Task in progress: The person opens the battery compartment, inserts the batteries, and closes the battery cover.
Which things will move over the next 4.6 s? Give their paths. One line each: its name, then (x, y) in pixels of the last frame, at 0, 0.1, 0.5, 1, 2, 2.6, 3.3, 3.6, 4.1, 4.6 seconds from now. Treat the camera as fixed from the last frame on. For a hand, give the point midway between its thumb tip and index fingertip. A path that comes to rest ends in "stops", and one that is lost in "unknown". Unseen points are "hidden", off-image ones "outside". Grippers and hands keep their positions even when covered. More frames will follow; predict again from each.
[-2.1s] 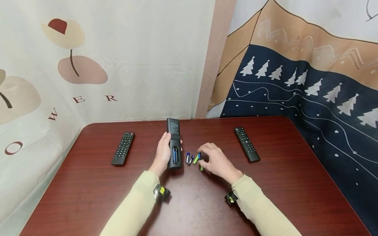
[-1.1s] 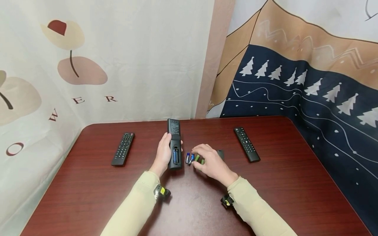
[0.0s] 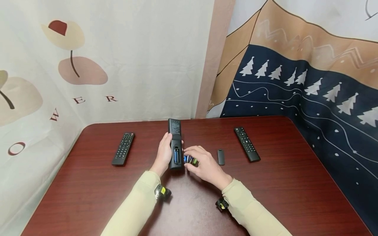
blue battery: (185, 159) (185, 159) (182, 159) (180, 161) (180, 159) (180, 157) (179, 154) (179, 154) (182, 153) (182, 155)

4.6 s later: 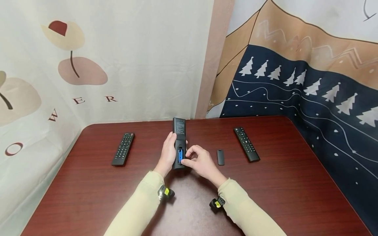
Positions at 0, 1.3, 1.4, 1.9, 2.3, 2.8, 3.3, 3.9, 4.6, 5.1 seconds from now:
right hand: (179, 160) (192, 157) (194, 156) (199, 155) (203, 153) (208, 152) (211, 153) (212, 155) (213, 152) (210, 150)

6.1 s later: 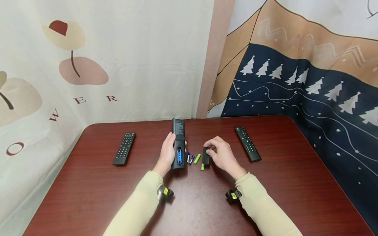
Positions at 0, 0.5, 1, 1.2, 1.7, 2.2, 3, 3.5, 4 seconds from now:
dark gray battery cover: (206, 155) (201, 156) (197, 157) (195, 157) (191, 159) (188, 158) (185, 158) stops
right hand: (201, 150) (196, 150) (192, 151) (190, 152) (187, 152) (185, 151) (182, 151) stops

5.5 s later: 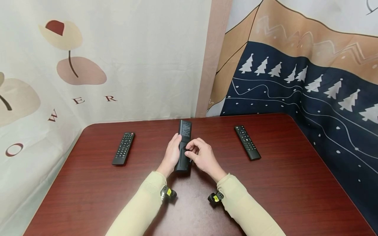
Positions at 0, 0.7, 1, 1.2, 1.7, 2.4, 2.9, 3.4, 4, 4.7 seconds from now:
large black remote with white buttons: (184, 146) (186, 147) (185, 147) (184, 147) (180, 146) (174, 145) (170, 146) (166, 146) (161, 147) (155, 148)
dark gray battery cover: (184, 158) (185, 159) (184, 159) (183, 158) (179, 158) (173, 157) (169, 157) hidden hidden hidden
left hand: (176, 133) (177, 134) (179, 135) (180, 137) (175, 135) (169, 134) (167, 135) (163, 136) (157, 138) (151, 140)
right hand: (181, 152) (182, 152) (182, 153) (183, 153) (187, 151) (194, 150) (199, 148) (205, 147) (213, 144) (224, 141)

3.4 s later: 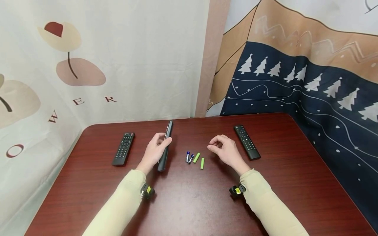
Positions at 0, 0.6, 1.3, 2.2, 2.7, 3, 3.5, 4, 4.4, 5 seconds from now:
large black remote with white buttons: (166, 146) (160, 147) (155, 149) (151, 150) stops
slim black remote: (247, 142) (247, 142) (247, 142) (247, 142) (247, 142) (247, 142) (246, 142) (246, 142) (245, 142) (238, 142)
left hand: (163, 137) (157, 139) (151, 140) (148, 141) (148, 142) (147, 142) (146, 142) (147, 141) (149, 140) (158, 139)
right hand: (204, 147) (213, 144) (224, 141) (237, 137) (240, 137) (240, 138) (242, 139) (242, 140) (241, 140) (234, 139)

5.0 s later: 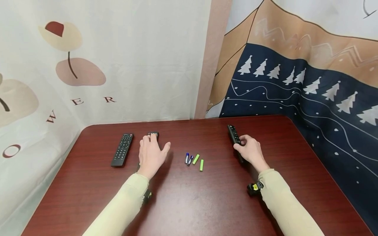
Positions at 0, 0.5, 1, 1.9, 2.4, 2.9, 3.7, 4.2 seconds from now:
slim black remote: (237, 144) (231, 143) (226, 143) (214, 145) (214, 144) (215, 143) (215, 145) (213, 147)
left hand: (157, 140) (170, 140) (183, 143) (210, 155) (210, 152) (210, 153) (212, 158) (210, 162)
right hand: (234, 141) (226, 139) (222, 139) (210, 139) (210, 135) (213, 132) (213, 133) (209, 136)

